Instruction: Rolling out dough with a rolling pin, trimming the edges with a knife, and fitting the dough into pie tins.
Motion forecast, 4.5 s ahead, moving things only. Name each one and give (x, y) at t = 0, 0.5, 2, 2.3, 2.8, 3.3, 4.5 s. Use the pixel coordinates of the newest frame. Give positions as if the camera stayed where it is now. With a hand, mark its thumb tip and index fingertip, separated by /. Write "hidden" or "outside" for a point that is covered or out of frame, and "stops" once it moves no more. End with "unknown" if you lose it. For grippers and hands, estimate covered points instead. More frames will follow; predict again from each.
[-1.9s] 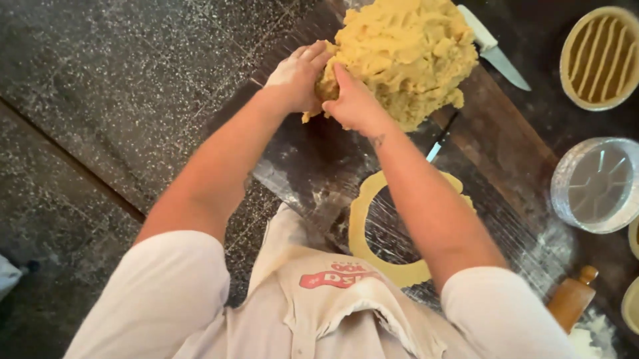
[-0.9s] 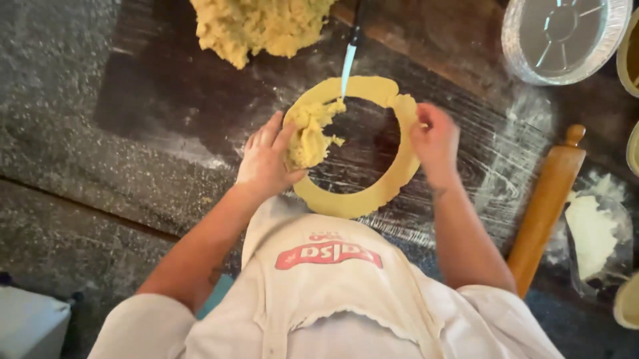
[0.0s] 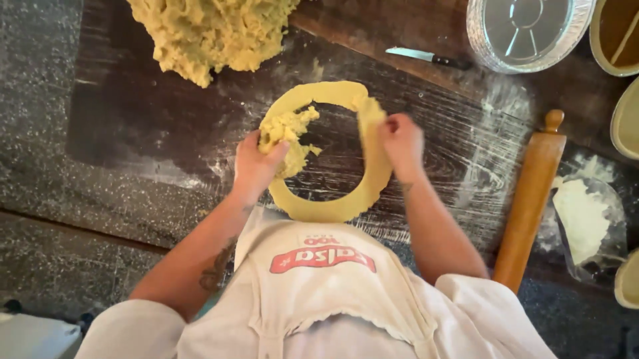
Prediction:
piece of yellow dough: (286, 140) (334, 135) (324, 140) (319, 143) (345, 146) (348, 137) (353, 127)
ring of dough trimmings: (327, 152) (335, 146) (330, 126) (326, 129) (331, 121) (343, 126) hidden
left hand: (296, 145)/(273, 133) (346, 154)/(329, 126) (324, 162)/(310, 116) (279, 147)/(267, 116) (363, 175)/(381, 139) (355, 122)/(352, 105) (350, 136)/(348, 113)
right hand: (385, 123)/(386, 122) (348, 124)/(335, 127) unknown

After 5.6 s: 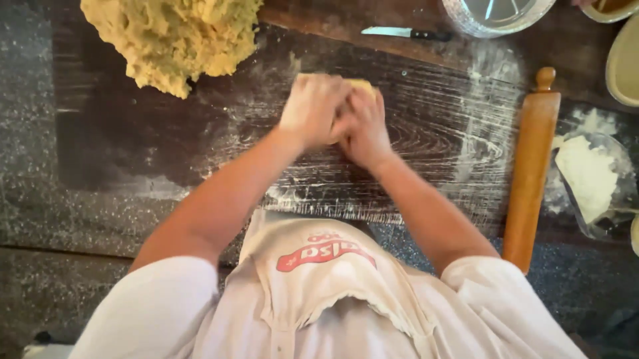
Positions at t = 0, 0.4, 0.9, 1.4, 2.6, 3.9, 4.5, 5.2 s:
piece of yellow dough: (337, 105) (329, 113) (338, 105) (338, 148) (332, 143) (340, 124) (333, 160) (324, 172)
left hand: (348, 111)/(339, 105) (346, 76)/(348, 59) (354, 106)/(347, 63) (329, 195)/(338, 140) (313, 163)/(317, 120) (335, 86)/(336, 64) (351, 153)/(342, 117) (329, 175)/(325, 132)
right hand: (339, 125)/(339, 99) (342, 81)/(347, 51) (342, 92)/(353, 66) (327, 184)/(342, 139) (343, 129)/(344, 121) (342, 65)/(365, 36) (337, 142)/(347, 118) (323, 159)/(339, 130)

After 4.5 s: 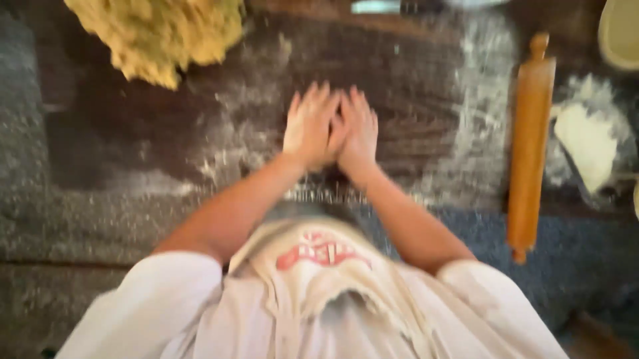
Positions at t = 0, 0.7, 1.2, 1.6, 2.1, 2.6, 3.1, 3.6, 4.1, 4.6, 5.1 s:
piece of yellow dough: (329, 140) (322, 153) (314, 72) (322, 131) (314, 117) (316, 133) (329, 142) (340, 111) (343, 110) (351, 103) (333, 103)
left hand: (347, 130)/(335, 95) (326, 155)/(319, 111) (308, 21)/(293, 2) (309, 154)/(320, 117) (317, 176)/(316, 121) (313, 120)/(305, 92) (328, 116)/(316, 96) (356, 138)/(347, 91) (354, 139)/(346, 90) (355, 139)/(357, 94) (344, 142)/(358, 104)
right hand: (332, 121)/(340, 96) (319, 140)/(333, 109) (332, 16)/(334, 10) (326, 166)/(325, 113) (307, 162)/(322, 115) (327, 125)/(336, 102) (338, 120)/(343, 95) (332, 138)/(338, 96) (324, 141)/(334, 99) (388, 121)/(396, 86) (599, 155)/(588, 168)

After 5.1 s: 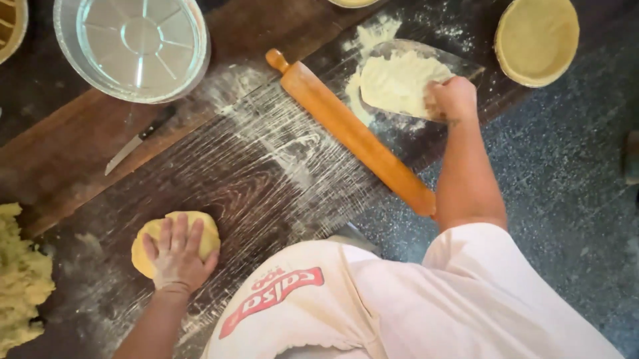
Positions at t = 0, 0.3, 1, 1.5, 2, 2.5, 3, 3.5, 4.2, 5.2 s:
piece of yellow dough: (176, 244) (177, 248) (220, 273) (184, 231) (209, 245) (209, 236) (186, 248) (203, 233) (203, 236) (212, 228)
left hand: (216, 257)/(200, 223) (215, 253)/(198, 224) (224, 280)/(204, 273) (170, 217)/(160, 218) (216, 255)/(183, 239) (240, 247)/(201, 216) (246, 254)/(233, 214) (252, 241)/(244, 210) (236, 239)/(214, 205) (155, 239)/(154, 231)
right hand: (435, 87)/(439, 102) (418, 104)/(420, 100) (318, 95)/(302, 84) (193, 220)/(189, 195) (234, 247)/(218, 222) (234, 256)/(207, 216) (225, 292)/(202, 252) (191, 302)/(169, 276) (355, 113)/(363, 94) (241, 182)/(241, 172)

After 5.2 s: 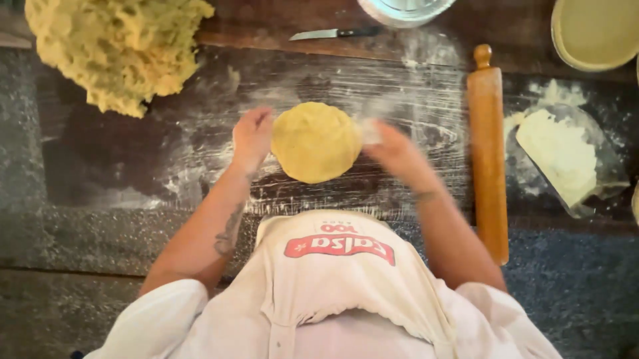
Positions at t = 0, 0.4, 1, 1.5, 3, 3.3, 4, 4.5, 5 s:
piece of yellow dough: (316, 143) (315, 138) (310, 138) (315, 138) (292, 118) stops
wooden rolling pin: (488, 162) (488, 162) (491, 164) (475, 144) (321, 143) (317, 103) (320, 173) (319, 166) (318, 95)
left hand: (273, 115)/(274, 110) (298, 182)/(297, 143) (321, 175)/(325, 136) (330, 172)/(338, 138) (207, 118)/(204, 141) (197, 94)/(200, 105) (212, 147)/(214, 164) (210, 143)/(213, 156) (204, 102)/(206, 117)
right hand: (396, 121)/(397, 115) (312, 173)/(313, 134) (467, 165)/(483, 149) (463, 184)/(489, 166) (441, 126)/(432, 128) (437, 95)/(436, 107) (428, 143)/(428, 154) (429, 149)/(425, 150) (439, 75)/(437, 86)

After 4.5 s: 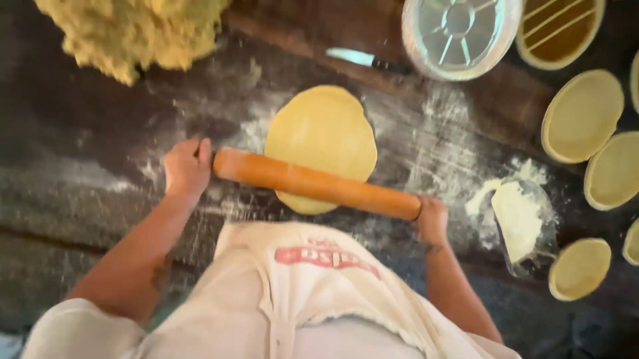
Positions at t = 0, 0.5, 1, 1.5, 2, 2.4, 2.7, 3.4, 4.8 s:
piece of yellow dough: (321, 149) (321, 149) (321, 149) (321, 149) (321, 149) (321, 149) (321, 149) (322, 158) (334, 161)
wooden rolling pin: (316, 184) (334, 114) (310, 200) (324, 133) (332, 112) (331, 115) (304, 209) (433, 227) (327, 186)
left hand: (207, 134)/(205, 147) (213, 88)/(210, 104) (198, 161)/(195, 180) (200, 91)/(198, 115) (199, 75)/(202, 91) (206, 72)/(206, 88) (193, 159)/(192, 173) (315, 99)/(308, 87) (233, 119)/(226, 131)
right hand: (422, 194)/(417, 191) (448, 128)/(442, 137) (419, 195)/(417, 205) (431, 148)/(435, 143) (447, 124)/(443, 129) (437, 140)/(433, 145) (410, 211)/(407, 218) (413, 251)/(437, 231) (431, 194)/(426, 202)

